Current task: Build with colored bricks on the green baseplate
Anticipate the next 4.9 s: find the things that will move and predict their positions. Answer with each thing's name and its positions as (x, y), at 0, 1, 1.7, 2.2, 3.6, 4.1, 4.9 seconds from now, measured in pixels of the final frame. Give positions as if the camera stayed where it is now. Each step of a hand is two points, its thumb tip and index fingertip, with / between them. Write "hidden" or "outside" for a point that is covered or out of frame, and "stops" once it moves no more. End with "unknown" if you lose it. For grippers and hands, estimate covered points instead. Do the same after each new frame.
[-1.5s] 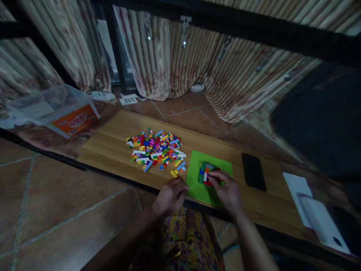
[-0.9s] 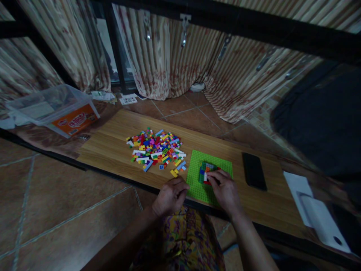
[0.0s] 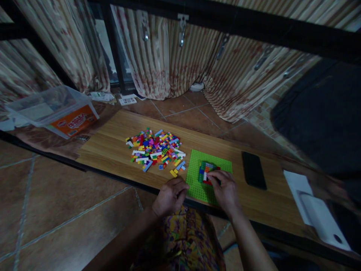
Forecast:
long white brick: (206, 174) (206, 174) (206, 173) (184, 168) (187, 171) (192, 173) (201, 176)
left hand: (186, 191)/(190, 191) (186, 191)/(191, 191) (186, 192)/(190, 194) (175, 186)/(181, 181) (174, 176)/(177, 172) (189, 175)/(189, 170) (199, 174)/(200, 172)
right hand: (210, 176)/(207, 176) (209, 173)/(209, 174) (207, 173)/(204, 174) (182, 169)/(178, 165) (199, 172)/(194, 174) (219, 204)/(214, 202) (239, 189)/(236, 186)

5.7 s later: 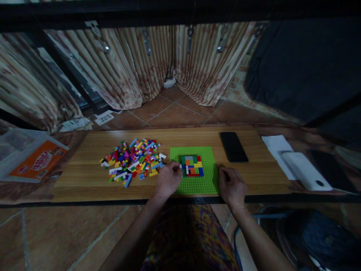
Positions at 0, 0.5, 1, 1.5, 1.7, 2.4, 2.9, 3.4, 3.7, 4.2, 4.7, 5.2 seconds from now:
long light blue brick: (156, 166) (156, 166) (156, 166) (156, 166) (156, 166) (156, 166) (156, 166) (156, 166) (154, 168) (153, 164) (186, 151) (185, 170)
left hand: (179, 169)/(183, 167) (181, 169)/(184, 168) (182, 168)/(185, 168) (182, 168)/(185, 169) (182, 168)/(184, 169) (184, 164)/(183, 167) (186, 173)/(186, 171) (184, 175)/(185, 171) (185, 186)/(185, 177) (182, 184)/(185, 180) (181, 186)/(183, 177) (184, 182)/(183, 173)
right hand: (222, 172)/(220, 170) (222, 172)/(220, 170) (222, 172)/(220, 170) (221, 172)/(220, 170) (222, 172)/(220, 170) (221, 172)/(221, 170) (221, 170)/(222, 169) (156, 164)/(154, 168) (157, 167)/(155, 168) (156, 164)/(155, 164) (186, 151)/(186, 148) (187, 168)/(186, 165)

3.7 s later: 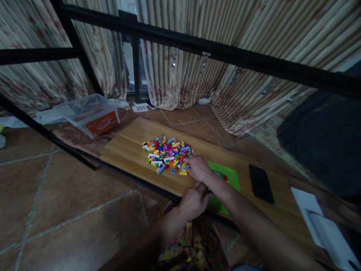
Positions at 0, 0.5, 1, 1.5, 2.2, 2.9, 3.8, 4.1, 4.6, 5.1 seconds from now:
long light blue brick: (186, 167) (185, 164) (224, 166) (214, 182) (213, 180) (213, 181) stops
right hand: (188, 168)/(185, 168) (188, 165)/(186, 165) (226, 166)/(224, 163) (217, 181)/(216, 178) (215, 182)/(214, 180) (213, 182)/(214, 180) (215, 185)/(214, 183) (215, 185)/(214, 183) (216, 185)/(213, 181) (237, 185)/(235, 184)

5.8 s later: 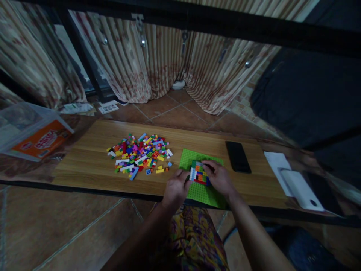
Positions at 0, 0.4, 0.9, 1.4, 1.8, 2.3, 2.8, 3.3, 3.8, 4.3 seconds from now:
green baseplate with brick structure: (202, 177) (196, 178) (194, 174) stops
long white brick: (192, 174) (194, 164) (193, 161) (193, 160) (193, 160) (193, 160) (193, 160) (193, 160) (193, 160) hidden
long light blue brick: (195, 175) (195, 167) (193, 164) (193, 163) (193, 163) (193, 163) (193, 163) (193, 163) (193, 163) hidden
left hand: (190, 180)/(191, 175) (186, 164)/(190, 165) (184, 163)/(188, 161) (186, 165)/(191, 164) (186, 165)/(191, 164) (187, 167)/(191, 165) (194, 168)/(193, 159) (191, 166)/(193, 159) (186, 164)/(190, 159) (201, 177)/(199, 161)
right hand: (204, 166)/(200, 163) (209, 175)/(208, 170) (205, 163)/(199, 161) (204, 167)/(197, 164) (202, 166)/(195, 164) (202, 167)/(195, 164) (199, 165)/(198, 157) (199, 165)/(196, 160) (200, 164)/(197, 160) (210, 163)/(204, 157)

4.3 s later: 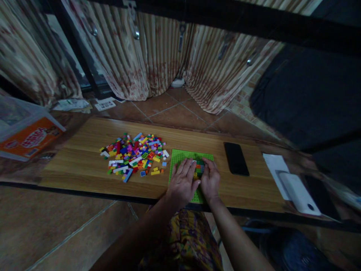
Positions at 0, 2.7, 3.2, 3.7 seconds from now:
right hand: (207, 165)/(201, 159) (173, 163)/(174, 157) (172, 163)/(174, 156) (195, 159)/(191, 154)

